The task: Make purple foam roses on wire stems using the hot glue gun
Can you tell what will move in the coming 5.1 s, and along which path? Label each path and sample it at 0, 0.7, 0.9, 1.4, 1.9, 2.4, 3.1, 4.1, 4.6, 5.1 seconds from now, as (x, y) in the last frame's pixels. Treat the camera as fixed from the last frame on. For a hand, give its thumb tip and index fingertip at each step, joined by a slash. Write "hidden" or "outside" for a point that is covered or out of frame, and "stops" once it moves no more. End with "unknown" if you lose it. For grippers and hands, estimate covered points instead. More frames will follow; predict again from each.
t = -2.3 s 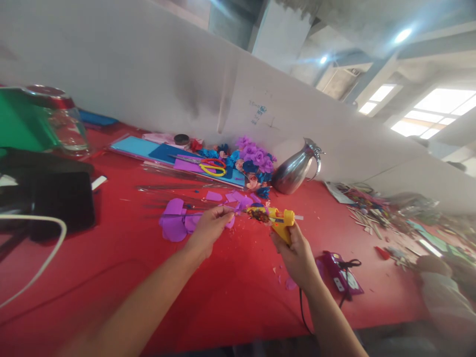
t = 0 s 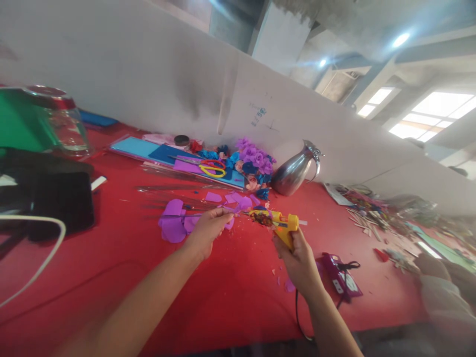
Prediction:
yellow hot glue gun: (282, 223) (290, 216) (296, 211) (296, 220) (299, 225) stops
purple foam rose on wire stem: (243, 204) (243, 203) (239, 200) (230, 214) (232, 200) (242, 208) (240, 208) (246, 212) stops
left hand: (234, 215)/(234, 219) (236, 215)/(234, 218) (236, 211)/(234, 209) (237, 214)/(234, 211) (231, 208)/(229, 209) (237, 213)/(235, 214) (238, 216)/(238, 210) (241, 218)/(239, 220) stops
right hand: (275, 238)/(276, 231) (279, 226)/(281, 223) (289, 217)/(289, 217) (291, 220)/(295, 228) (258, 202)/(253, 206) (255, 210)/(250, 213) (254, 208)/(250, 213) (258, 207)/(254, 209) (259, 208)/(255, 209) (260, 207)/(256, 213)

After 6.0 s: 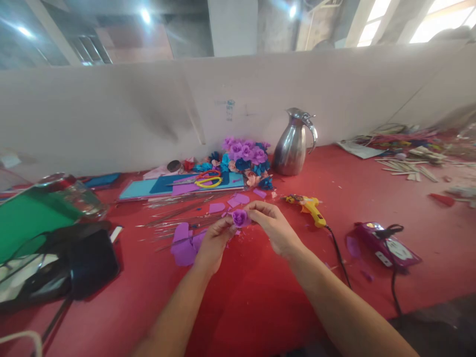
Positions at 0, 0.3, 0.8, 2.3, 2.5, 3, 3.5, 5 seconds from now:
purple foam rose on wire stem: (239, 217) (241, 214) (231, 210) (238, 224) (240, 225) (242, 228) (246, 237) (248, 238)
left hand: (238, 224)/(241, 224) (236, 223)/(237, 224) (234, 222)/(232, 221) (237, 225)/(238, 227) (239, 226)/(239, 228) (241, 232)/(238, 231) (243, 236)/(241, 235) (244, 236)/(241, 238)
right hand: (246, 211)/(246, 217) (248, 211)/(249, 215) (240, 218)/(241, 220) (245, 213)/(245, 216) (245, 213)/(245, 220) (246, 216)/(243, 217) (252, 229)/(238, 227) (243, 228)/(245, 235)

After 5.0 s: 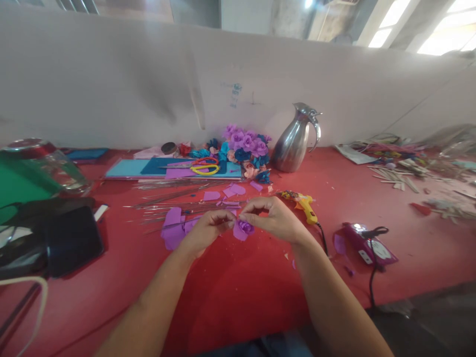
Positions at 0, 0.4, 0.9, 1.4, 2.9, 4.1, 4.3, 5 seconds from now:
purple foam rose on wire stem: (243, 227) (240, 224) (234, 215) (232, 220) (235, 225) (228, 216) (228, 215) (238, 215)
left hand: (239, 225)/(235, 227) (236, 222)/(233, 224) (232, 215)/(229, 218) (230, 217)/(229, 219) (229, 217)/(228, 219) (231, 218)/(228, 218) (231, 219)/(228, 219) (233, 216)/(232, 216)
right hand: (240, 217)/(241, 224) (240, 209)/(239, 217) (238, 213)/(238, 213) (240, 220)/(238, 215) (238, 206)/(230, 204) (237, 209)/(238, 214) (239, 204)/(239, 215) (243, 200)/(243, 208)

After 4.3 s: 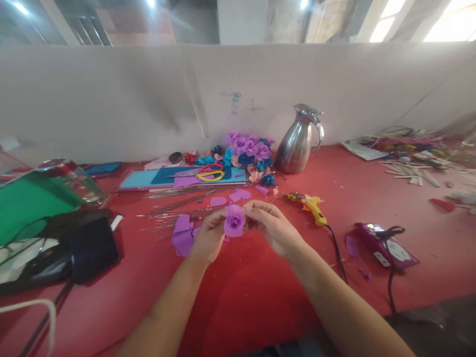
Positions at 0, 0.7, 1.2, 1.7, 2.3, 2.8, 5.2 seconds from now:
purple foam rose on wire stem: (234, 220) (244, 219) (237, 203) (224, 198) (210, 193) (212, 196) (213, 205)
purple foam petal: hidden hidden (234, 223) (234, 223) (234, 223) (231, 224) (236, 213)
left hand: (237, 224)/(235, 224) (239, 221)/(239, 221) (232, 215)/(234, 210) unknown
right hand: (243, 210)/(245, 219) (248, 206)/(248, 213) (251, 204)/(247, 208) (250, 202)/(248, 211) (242, 229)/(239, 229) (243, 228)/(240, 227) (243, 210)/(243, 213)

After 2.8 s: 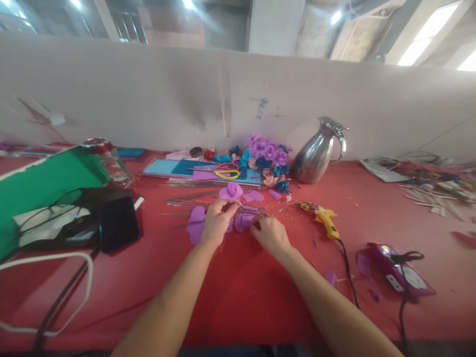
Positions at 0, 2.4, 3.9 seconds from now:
purple foam rose on wire stem: (232, 191) (232, 199) (240, 202)
purple foam petal: (243, 221) (251, 211) (253, 226)
left hand: (239, 205)/(240, 204) (252, 212)/(249, 213) (258, 220)/(254, 219)
right hand: (255, 227)/(252, 226) (259, 209)/(259, 212) (255, 231)/(252, 231)

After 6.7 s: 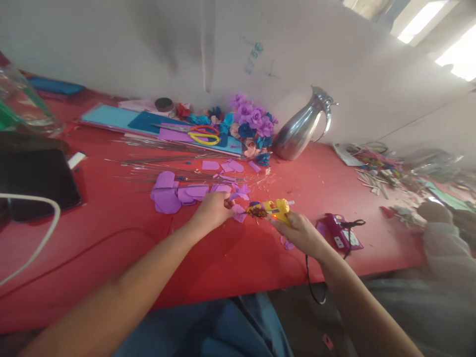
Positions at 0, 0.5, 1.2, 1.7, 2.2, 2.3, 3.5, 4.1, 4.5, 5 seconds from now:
yellow hot glue gun: (275, 210) (279, 209) (273, 215) (275, 208) (284, 191) (285, 189) (302, 188) stops
purple foam rose on wire stem: (241, 192) (241, 192) (242, 193) (240, 195) (235, 186) (234, 184) (223, 179) (223, 171) (222, 173) (222, 175)
purple foam petal: (239, 212) (239, 212) (239, 212) (239, 214) (241, 205) (243, 202) (253, 163) (248, 165) (247, 167) (243, 167)
left hand: (235, 211)/(230, 210) (234, 213)/(229, 210) (232, 213)/(231, 209) (235, 212)/(233, 210) (236, 203)/(230, 197) (235, 200)/(230, 189) (232, 183)/(230, 183) stops

